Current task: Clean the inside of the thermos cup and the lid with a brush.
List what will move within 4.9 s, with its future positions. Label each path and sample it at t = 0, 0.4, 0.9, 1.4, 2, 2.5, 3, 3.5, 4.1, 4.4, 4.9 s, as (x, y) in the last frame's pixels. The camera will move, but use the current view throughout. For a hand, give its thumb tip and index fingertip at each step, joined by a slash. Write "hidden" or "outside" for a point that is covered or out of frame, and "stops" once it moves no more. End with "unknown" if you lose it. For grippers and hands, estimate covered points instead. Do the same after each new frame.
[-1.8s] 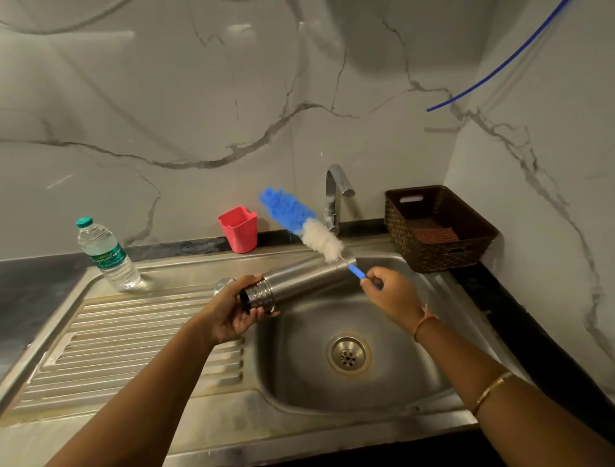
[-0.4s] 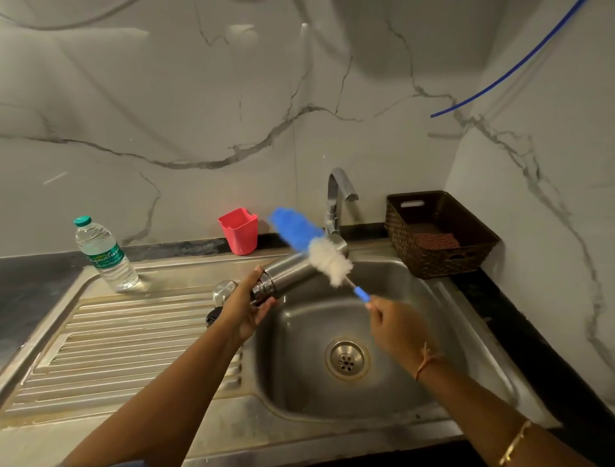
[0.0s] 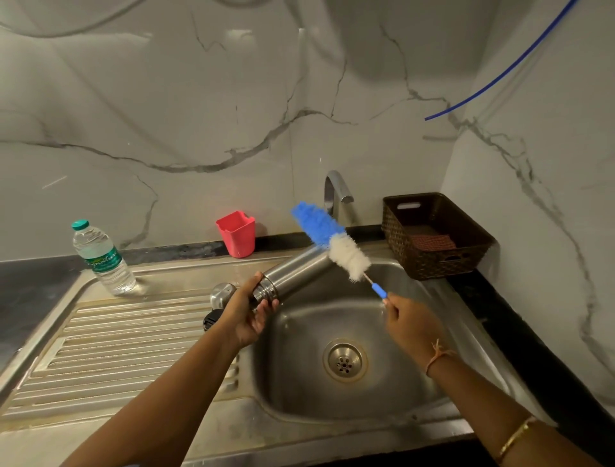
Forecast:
stainless steel thermos: (298, 271) (296, 269) (298, 266) (302, 297) (284, 292) (281, 293) (274, 294) (271, 296) (272, 289) (279, 277) (291, 264)
blue and white bottle brush: (349, 256) (353, 259) (357, 257) (301, 243) (315, 210) (273, 203) (253, 197) (238, 196) (289, 203) (333, 222) (359, 236)
left hand: (264, 274)/(279, 296) (266, 276)/(284, 294) (266, 275)/(281, 296) (288, 320)/(273, 324) (291, 349)/(255, 322) (296, 299)/(279, 278) (291, 305)/(266, 284) (288, 309)/(265, 287) (289, 299)/(265, 277) (296, 292)/(271, 270) (310, 278)/(282, 257)
right hand: (386, 297)/(382, 297) (392, 304)/(389, 304) (394, 302)/(392, 315) (308, 273)/(336, 255) (277, 263)/(317, 250) (261, 283)/(283, 243) (289, 195)/(288, 193) (260, 168)/(263, 169) (330, 222)/(330, 222) (380, 255)/(382, 270) (421, 268)/(428, 285)

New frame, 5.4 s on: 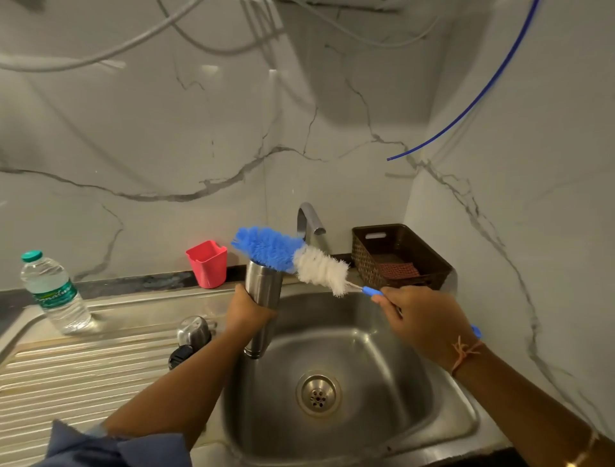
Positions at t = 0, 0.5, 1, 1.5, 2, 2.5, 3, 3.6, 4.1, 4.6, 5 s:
stainless steel thermos: (263, 301) (282, 309) (292, 309) (261, 297) (273, 311) (280, 324) (272, 326) (196, 347) (84, 340) (93, 302) (97, 301)
blue and white bottle brush: (321, 270) (318, 267) (312, 268) (337, 302) (336, 312) (343, 320) (338, 312) (293, 296) (260, 296) stops
left hand: (278, 314)/(252, 291) (299, 324)/(271, 297) (305, 326)/(279, 297) (286, 319)/(251, 292) (290, 336)/(265, 304) (300, 345)/(274, 313) (292, 350)/(264, 315) (217, 370)/(196, 326) (95, 364)/(87, 323) (104, 323)/(95, 287) (105, 325)/(97, 287)
right hand: (381, 302)/(385, 309) (372, 294)/(379, 308) (368, 285)/(375, 300) (376, 317)/(386, 328) (375, 323)/(384, 336) (380, 330)/(390, 347) (376, 332)/(386, 352) (327, 326)/(335, 354) (289, 331)/(296, 360) (290, 327)/(294, 351) (290, 330)/(294, 357)

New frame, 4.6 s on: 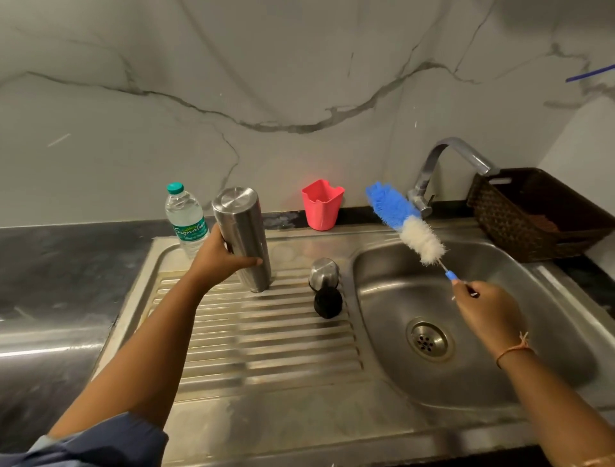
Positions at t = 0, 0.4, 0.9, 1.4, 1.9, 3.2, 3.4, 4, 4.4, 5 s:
blue and white bottle brush: (423, 240) (417, 241) (420, 243) (377, 168) (361, 166) (443, 221) (476, 239) (522, 252) (529, 237) (512, 239)
black thermos lid: (328, 301) (328, 301) (328, 301) (328, 301) (328, 301) (363, 273) (375, 255) (422, 237) (432, 234) (442, 235)
left hand: (259, 260)/(240, 223) (259, 262)/(241, 224) (246, 285)/(210, 250) (267, 299)/(253, 280) (343, 310)/(311, 279) (369, 275)/(369, 272) (387, 265)/(370, 257) (445, 249)/(420, 227) (460, 245)/(425, 224) (454, 228)/(449, 232)
right hand: (457, 279)/(458, 303) (453, 281)/(460, 309) (457, 284)/(464, 309) (428, 163)/(436, 170) (401, 137)/(407, 143) (493, 260)/(484, 260) (534, 285)/(519, 272) (585, 284)/(563, 285) (601, 263)/(578, 262) (555, 280)/(583, 306)

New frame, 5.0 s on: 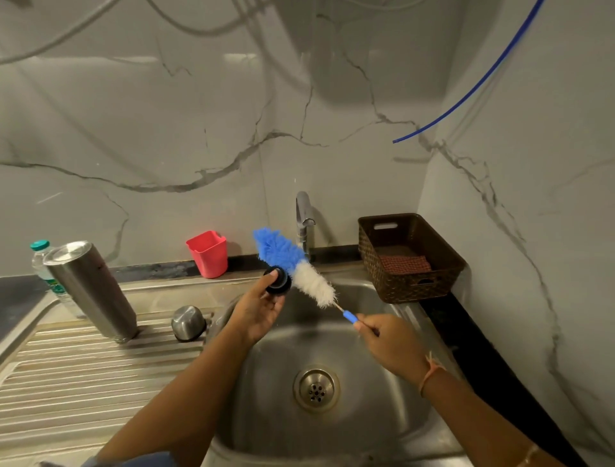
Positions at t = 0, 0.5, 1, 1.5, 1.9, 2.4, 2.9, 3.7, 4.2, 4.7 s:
blue and white bottle brush: (313, 283) (302, 301) (292, 306) (281, 308) (281, 298) (278, 307) (281, 309) (291, 287) (295, 282) (290, 279)
black thermos lid: (277, 280) (260, 280) (252, 283) (250, 285) (253, 281) (250, 280) (253, 284) (274, 290) (275, 285) (257, 291)
left hand: (276, 274)/(282, 278) (264, 275)/(268, 284) (256, 273)/(261, 277) (255, 270)/(261, 276) (256, 270)/(260, 276) (257, 267)/(261, 271) (261, 274)/(264, 277) (278, 281)/(282, 283) (269, 273)/(292, 284) (266, 288)/(258, 280)
right hand: (355, 322)/(368, 346) (337, 339)/(332, 354) (326, 348)/(324, 353) (309, 352)/(307, 354) (310, 345)/(308, 368) (302, 355)/(303, 356) (307, 352)/(309, 360) (317, 328)/(319, 349) (319, 325)/(319, 319) (324, 317)/(325, 307)

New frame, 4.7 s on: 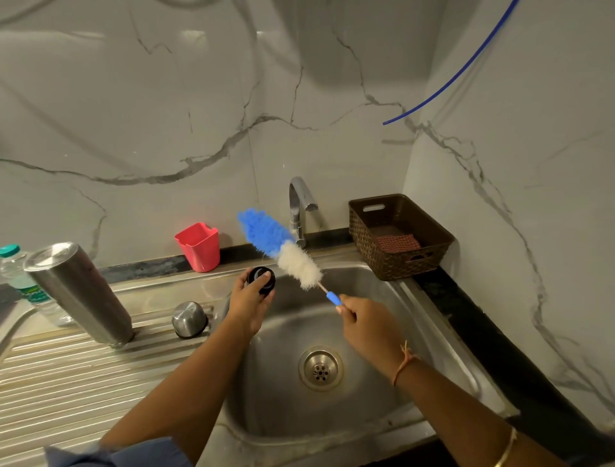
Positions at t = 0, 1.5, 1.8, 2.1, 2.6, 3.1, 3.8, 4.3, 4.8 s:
blue and white bottle brush: (300, 265) (291, 289) (311, 282) (307, 281) (294, 273) (287, 277) (291, 274) (286, 251) (255, 258)
black thermos lid: (261, 280) (251, 283) (267, 279) (268, 284) (268, 281) (263, 281) (270, 285) (292, 306) (285, 316)
left hand: (270, 277)/(259, 270) (271, 291)/(257, 287) (269, 266)/(270, 282) (263, 273)/(272, 284) (261, 271)/(278, 275) (259, 268)/(272, 266) (261, 278)/(276, 275) (286, 299)/(292, 290) (276, 302)/(295, 309)
right hand: (338, 299)/(336, 289) (333, 325)/(331, 322) (347, 317)/(345, 335) (342, 322)/(346, 341) (333, 309)/(327, 303) (330, 312)/(324, 302) (333, 310)/(330, 310) (301, 313)/(309, 305) (281, 321)/(295, 298)

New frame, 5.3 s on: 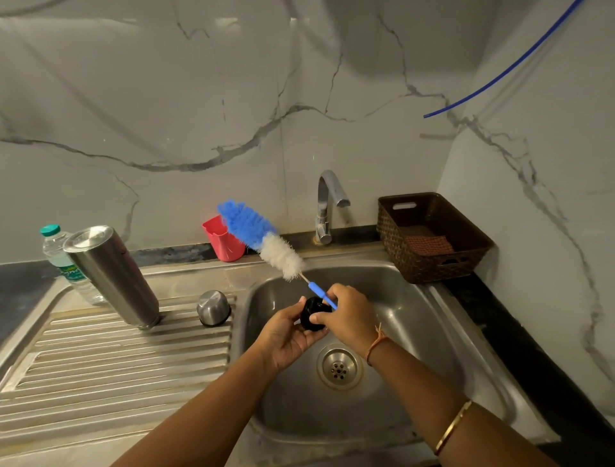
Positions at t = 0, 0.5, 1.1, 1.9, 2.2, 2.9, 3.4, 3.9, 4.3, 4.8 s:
blue and white bottle brush: (282, 256) (300, 247) (314, 267) (319, 277) (326, 266) (338, 274) (342, 275) (332, 281) (331, 281) (333, 268)
black thermos lid: (314, 313) (311, 305) (271, 270) (280, 279) (302, 275) (290, 293) (285, 304) (284, 304) (283, 313) (287, 316)
left hand: (308, 299)/(323, 306) (329, 320)/(311, 290) (283, 269)/(273, 268) (296, 285)/(286, 277) (314, 287)/(304, 274) (300, 307)/(296, 272) (297, 313)/(292, 287) (282, 294)/(290, 290) (287, 297)/(294, 298) (304, 326)/(287, 306)
right hand: (311, 314)/(327, 304) (318, 297)/(334, 305) (359, 299)/(352, 291) (364, 307)/(358, 304) (366, 296)/(361, 292) (377, 304)/(372, 304) (379, 312)/(370, 318) (369, 318)/(365, 321) (368, 315)/(364, 318) (370, 308)/(363, 309)

